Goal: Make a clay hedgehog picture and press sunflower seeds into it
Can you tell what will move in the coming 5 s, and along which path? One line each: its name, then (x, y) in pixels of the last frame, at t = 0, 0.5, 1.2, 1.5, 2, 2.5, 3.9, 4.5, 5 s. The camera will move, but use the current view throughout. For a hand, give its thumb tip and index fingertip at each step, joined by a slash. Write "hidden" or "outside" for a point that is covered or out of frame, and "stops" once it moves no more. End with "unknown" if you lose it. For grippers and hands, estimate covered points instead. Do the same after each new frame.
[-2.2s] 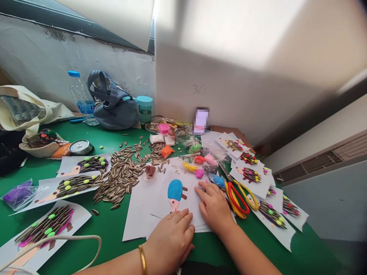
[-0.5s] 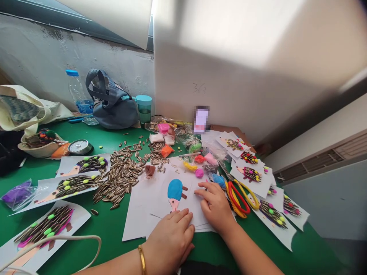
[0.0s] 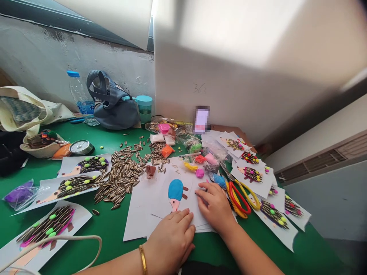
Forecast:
right hand: (201, 197)/(195, 193) (198, 194)/(195, 196) (194, 187)/(190, 189) (196, 187)/(190, 186) (199, 194)/(187, 187) (199, 194)/(188, 182) (189, 181)/(187, 185) (193, 183)/(190, 187) (192, 186)/(189, 190)

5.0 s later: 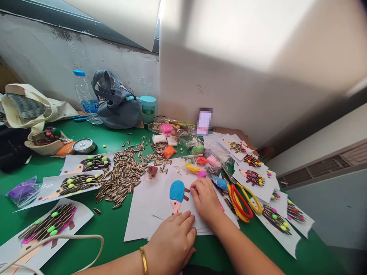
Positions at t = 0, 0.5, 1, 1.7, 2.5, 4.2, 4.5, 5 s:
small plastic bag of black clay: hidden hidden hidden (217, 174) (217, 174) (217, 174) (217, 172) (208, 183)
left hand: (195, 250)/(196, 232) (195, 249)/(196, 233) (195, 250)/(196, 233) (195, 250)/(196, 232) (195, 249)/(195, 233) (195, 247)/(195, 234) (198, 244)/(198, 235) (189, 219)/(195, 208)
right hand: (194, 188)/(191, 191) (194, 188)/(191, 192) (194, 188)/(191, 193) (197, 192)/(190, 189) (196, 197)/(187, 191) (222, 185)/(218, 170) (216, 173)/(215, 166) (211, 180)/(209, 175)

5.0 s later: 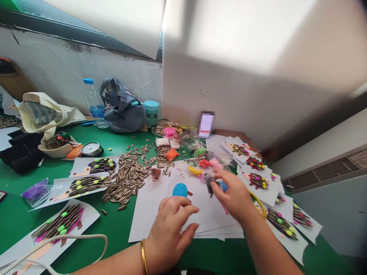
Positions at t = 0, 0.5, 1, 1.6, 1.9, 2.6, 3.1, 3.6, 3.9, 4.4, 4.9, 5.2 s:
small plastic bag of black clay: (210, 186) (199, 214) (197, 215) (218, 176) (215, 175) (218, 176) stops
left hand: (192, 221)/(198, 210) (190, 207)/(193, 202) (190, 206)/(189, 211) (187, 205)/(186, 209) (189, 207)/(186, 214) (193, 208)/(197, 219) (198, 245)/(204, 239) (197, 250)/(199, 240) stops
right hand: (213, 182)/(211, 178) (203, 210)/(198, 206) (202, 211)/(197, 212) (220, 174)/(217, 172) (220, 171)/(214, 168) (196, 212)/(191, 209) (202, 193)/(198, 193) (210, 203)/(200, 195) stops

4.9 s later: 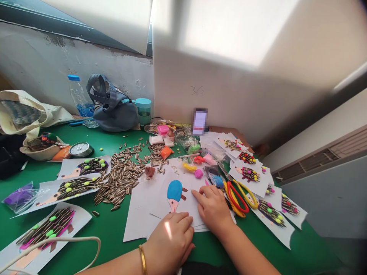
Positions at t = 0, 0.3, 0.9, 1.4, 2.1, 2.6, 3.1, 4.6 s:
right hand: (203, 200)/(194, 192) (203, 200)/(194, 192) (204, 200)/(194, 194) (207, 199)/(195, 191) (200, 200)/(186, 191) stops

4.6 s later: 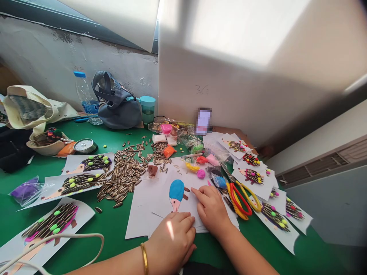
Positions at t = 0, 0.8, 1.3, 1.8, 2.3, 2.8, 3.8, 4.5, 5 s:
small plastic bag of black clay: (214, 173) (214, 173) (214, 173) (208, 171) (192, 201) (192, 205) (215, 173) stops
left hand: (194, 246)/(195, 235) (193, 246)/(194, 235) (193, 245)/(196, 236) (190, 222)/(197, 216) (184, 201)/(185, 199) (183, 198)/(181, 203) (187, 204)/(181, 205) (183, 202)/(184, 188) (185, 203)/(186, 187)
right hand: (202, 201)/(190, 189) (201, 203)/(188, 191) (211, 185)/(205, 173) (212, 174)/(208, 168) (197, 203)/(190, 200) (195, 206)/(189, 204) (215, 172)/(211, 168) (191, 208)/(183, 199) (192, 204)/(186, 204)

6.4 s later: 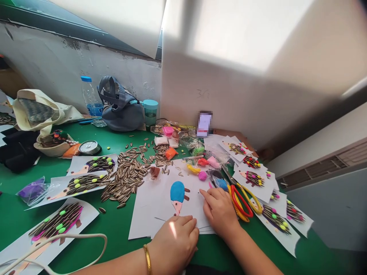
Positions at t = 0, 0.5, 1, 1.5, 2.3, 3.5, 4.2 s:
small plastic bag of black clay: (216, 175) (216, 175) (216, 175) (216, 175) (216, 175) (207, 190) (197, 210)
left hand: (194, 247)/(196, 239) (195, 248)/(196, 239) (195, 248)/(197, 238) (196, 249)/(197, 237) (196, 250)/(196, 239) (186, 207)/(192, 200) (189, 207)/(190, 209)
right hand: (206, 199)/(199, 191) (206, 201)/(199, 193) (197, 204)/(189, 199) (196, 205)/(187, 201) (198, 207)/(189, 198) (213, 190)/(207, 183) (205, 210)/(198, 206)

